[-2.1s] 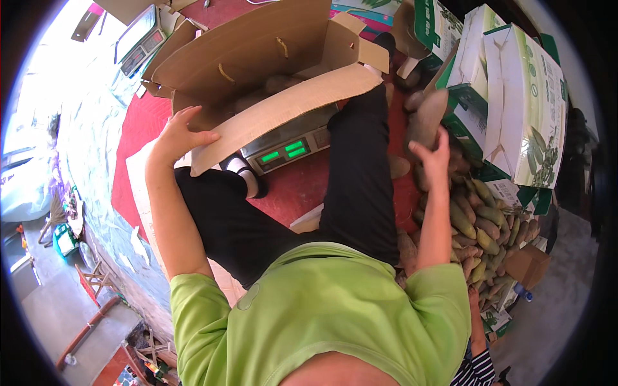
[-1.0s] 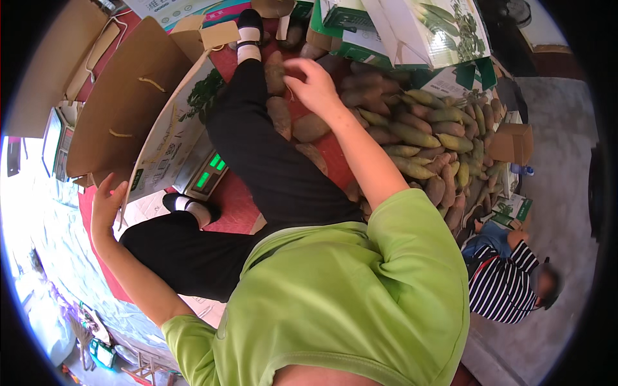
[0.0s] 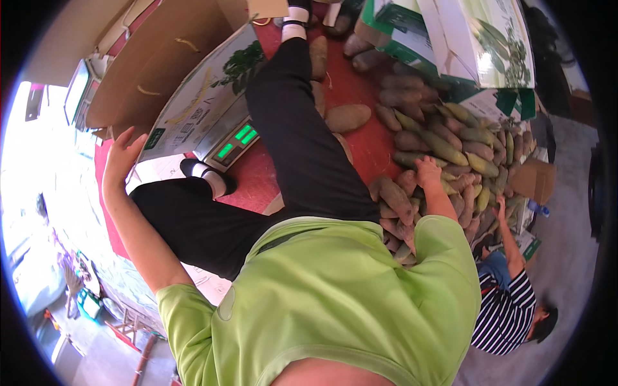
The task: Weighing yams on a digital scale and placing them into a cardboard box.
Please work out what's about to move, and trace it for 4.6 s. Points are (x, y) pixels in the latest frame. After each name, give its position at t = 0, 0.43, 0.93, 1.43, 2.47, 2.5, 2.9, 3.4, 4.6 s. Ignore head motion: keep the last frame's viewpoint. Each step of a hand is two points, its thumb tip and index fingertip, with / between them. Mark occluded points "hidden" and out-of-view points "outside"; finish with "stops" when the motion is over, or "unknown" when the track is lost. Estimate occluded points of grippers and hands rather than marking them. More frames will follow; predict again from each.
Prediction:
greenish yam: (411, 160) (410, 157) (401, 70) (142, 45) hidden hidden hidden hidden hidden
reddish-brown yam: (396, 200) (396, 200) (396, 200) hidden hidden hidden hidden (402, 161) (157, 113)
open printed cardboard box: (183, 92) (180, 91) (179, 83) (177, 85) (169, 87) (170, 84) (173, 82) (175, 84) (166, 92)
left hand: (143, 137)/(132, 128) (144, 139)/(131, 130) (152, 143)/(135, 128) (153, 139)/(138, 127) (156, 135)/(146, 128) (155, 138)/(146, 131) (156, 134)/(146, 126) (159, 134)/(148, 126) (164, 139)/(139, 118)
right hand: (417, 177)/(415, 162) (419, 170)/(424, 155) (406, 71)/(419, 50) (148, 50)/(143, 16) (392, 165)/(396, 154) (393, 161)/(399, 151) (399, 162)/(405, 158) (405, 155)/(410, 146) (186, 31)/(184, 12)

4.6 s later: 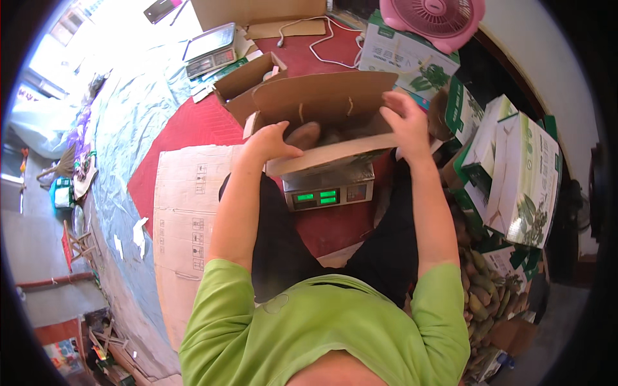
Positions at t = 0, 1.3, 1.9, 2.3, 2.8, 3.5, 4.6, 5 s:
open printed cardboard box: (323, 125) (331, 128) (321, 129) (348, 129) (325, 127) (317, 125) (322, 126) (325, 123)
left hand: (298, 154)/(285, 121) (294, 142)/(281, 125) (284, 140)/(274, 125) (301, 137)/(296, 124) (277, 134)/(270, 123) (266, 135)/(259, 126) (276, 141)/(266, 128) (284, 145)/(271, 131)

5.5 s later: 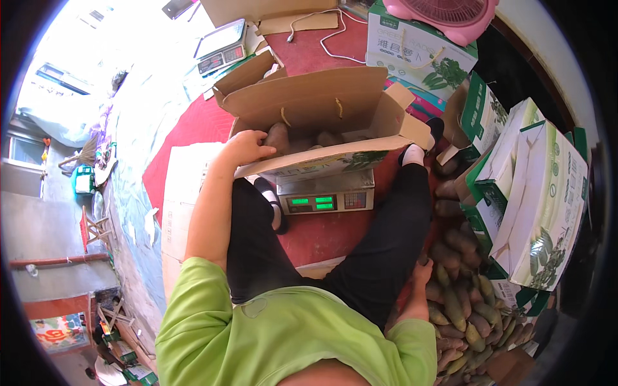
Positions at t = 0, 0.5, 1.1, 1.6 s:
small dark brown yam: (423, 259) (444, 236) (366, 115) hidden
left hand: (273, 151)/(264, 138) (271, 164)/(263, 138) (274, 159)/(267, 135) (261, 140)/(261, 128)
right hand: (415, 262)/(429, 257) (445, 232)/(459, 228) (402, 108)/(418, 86) (436, 255)/(440, 251)

